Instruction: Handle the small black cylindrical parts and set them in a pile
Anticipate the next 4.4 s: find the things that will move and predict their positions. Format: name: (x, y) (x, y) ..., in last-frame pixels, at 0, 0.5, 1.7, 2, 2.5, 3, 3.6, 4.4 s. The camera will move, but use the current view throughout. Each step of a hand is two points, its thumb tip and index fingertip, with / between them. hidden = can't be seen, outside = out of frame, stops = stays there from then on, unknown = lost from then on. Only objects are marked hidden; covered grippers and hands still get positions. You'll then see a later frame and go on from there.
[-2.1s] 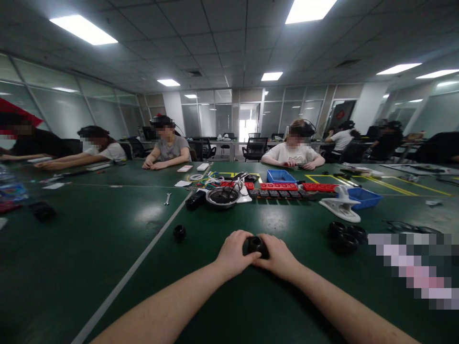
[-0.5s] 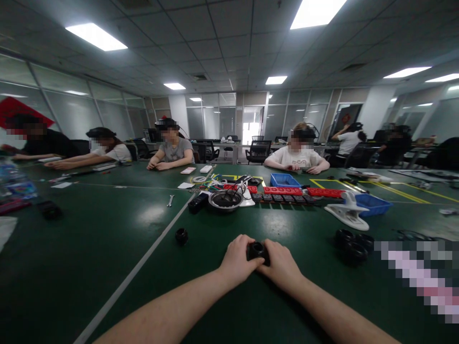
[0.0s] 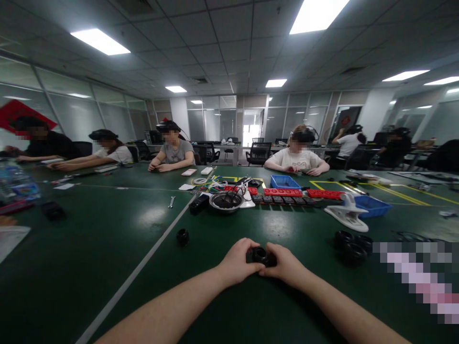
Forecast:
left hand: (262, 268)/(260, 250) (262, 264)/(261, 243) (261, 260)/(258, 246) (262, 260)/(259, 246) (261, 261)/(259, 246) (260, 259)/(254, 245) (264, 263)/(260, 248) (263, 263)/(259, 246)
right hand: (262, 271)/(265, 260) (266, 269)/(263, 262) (259, 264)/(258, 247) (266, 246)/(264, 220) (269, 263)/(262, 245) (257, 260)/(263, 258) (264, 267)/(263, 258) (260, 263)/(264, 257)

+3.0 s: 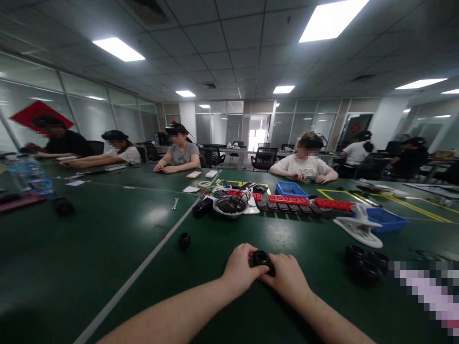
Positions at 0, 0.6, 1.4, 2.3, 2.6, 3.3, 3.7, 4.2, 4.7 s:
left hand: (264, 270)/(259, 255) (268, 275)/(265, 258) (268, 275)/(263, 256) (266, 277)/(269, 256) (266, 272)/(261, 253) (268, 269)/(264, 254) (265, 270)/(264, 251) (265, 269)/(262, 251) (266, 273)/(259, 255)
right hand: (261, 271)/(267, 269) (268, 279)/(267, 269) (264, 274)/(268, 268) (272, 281)/(266, 270) (262, 271)/(268, 267) (270, 261)/(264, 245) (274, 278)/(266, 264) (264, 272)/(262, 258) (263, 269)/(269, 267)

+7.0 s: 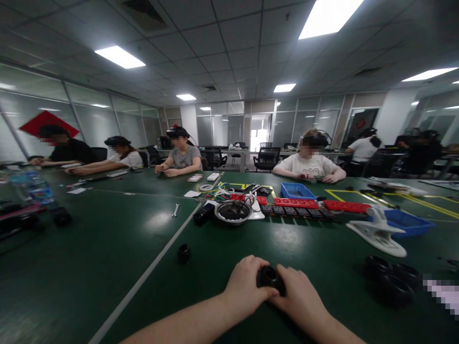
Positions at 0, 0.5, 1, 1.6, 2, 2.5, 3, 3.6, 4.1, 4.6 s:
left hand: (276, 296)/(270, 269) (276, 303)/(278, 276) (272, 301)/(278, 274) (273, 297)/(278, 272) (275, 299)/(275, 272) (278, 299)/(274, 266) (276, 293)/(267, 271) (279, 303)/(273, 277) (273, 300)/(274, 275) (274, 292)/(272, 271)
right hand: (271, 293)/(275, 284) (278, 306)/(275, 288) (278, 310)/(271, 286) (272, 304)/(271, 280) (274, 298)/(276, 286) (280, 306)/(270, 278) (270, 292)/(276, 283) (276, 304)/(276, 288) (281, 306)/(274, 290) (271, 301)/(269, 277)

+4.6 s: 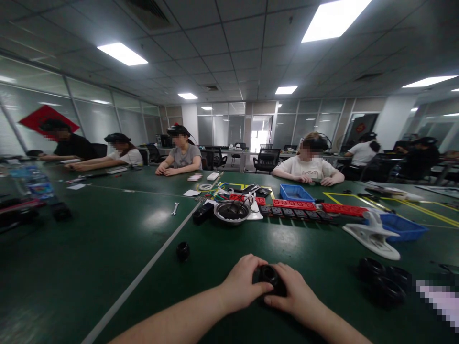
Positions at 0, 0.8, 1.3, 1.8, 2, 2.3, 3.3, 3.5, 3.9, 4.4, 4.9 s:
right hand: (268, 299)/(267, 276) (267, 302)/(268, 276) (262, 300)/(275, 285) (272, 303)/(276, 287) (264, 290)/(274, 284) (276, 305)/(271, 282) (268, 300)/(276, 285) (266, 301)/(272, 280) (271, 299)/(275, 285) (277, 303)/(271, 283) (267, 303)/(270, 279)

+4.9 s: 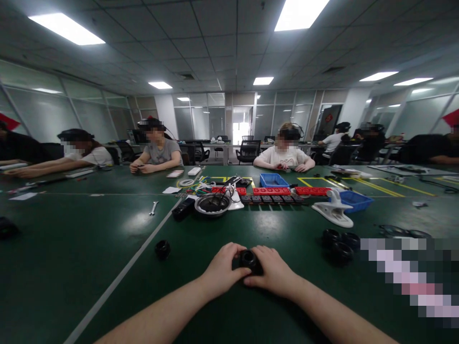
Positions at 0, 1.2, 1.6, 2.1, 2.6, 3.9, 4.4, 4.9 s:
left hand: (246, 272)/(248, 255) (248, 269)/(246, 256) (249, 269)/(246, 245) (249, 267)/(244, 254) (248, 273)/(250, 258) (247, 272)/(250, 255) (247, 270)/(243, 255) (246, 268)/(243, 253)
right hand: (245, 282)/(248, 261) (247, 274)/(253, 264) (252, 283)/(247, 259) (244, 277)/(251, 261) (253, 282)/(252, 266) (254, 280)/(247, 263) (247, 274)/(247, 259) (245, 271)/(251, 260)

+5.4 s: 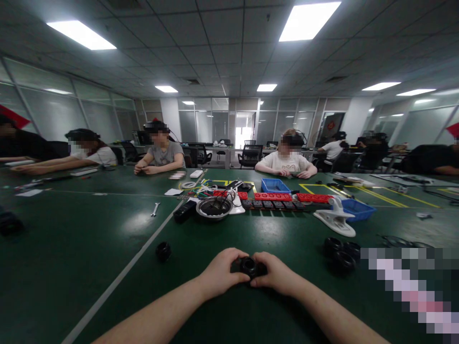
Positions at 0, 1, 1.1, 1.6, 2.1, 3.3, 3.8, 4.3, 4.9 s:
right hand: (252, 283)/(253, 271) (246, 284)/(248, 264) (250, 287)/(246, 263) (245, 279)/(251, 268) (251, 288)/(253, 272) (252, 287)/(246, 267) (244, 279)/(250, 268) (249, 284)/(252, 272) (255, 291)/(251, 276)

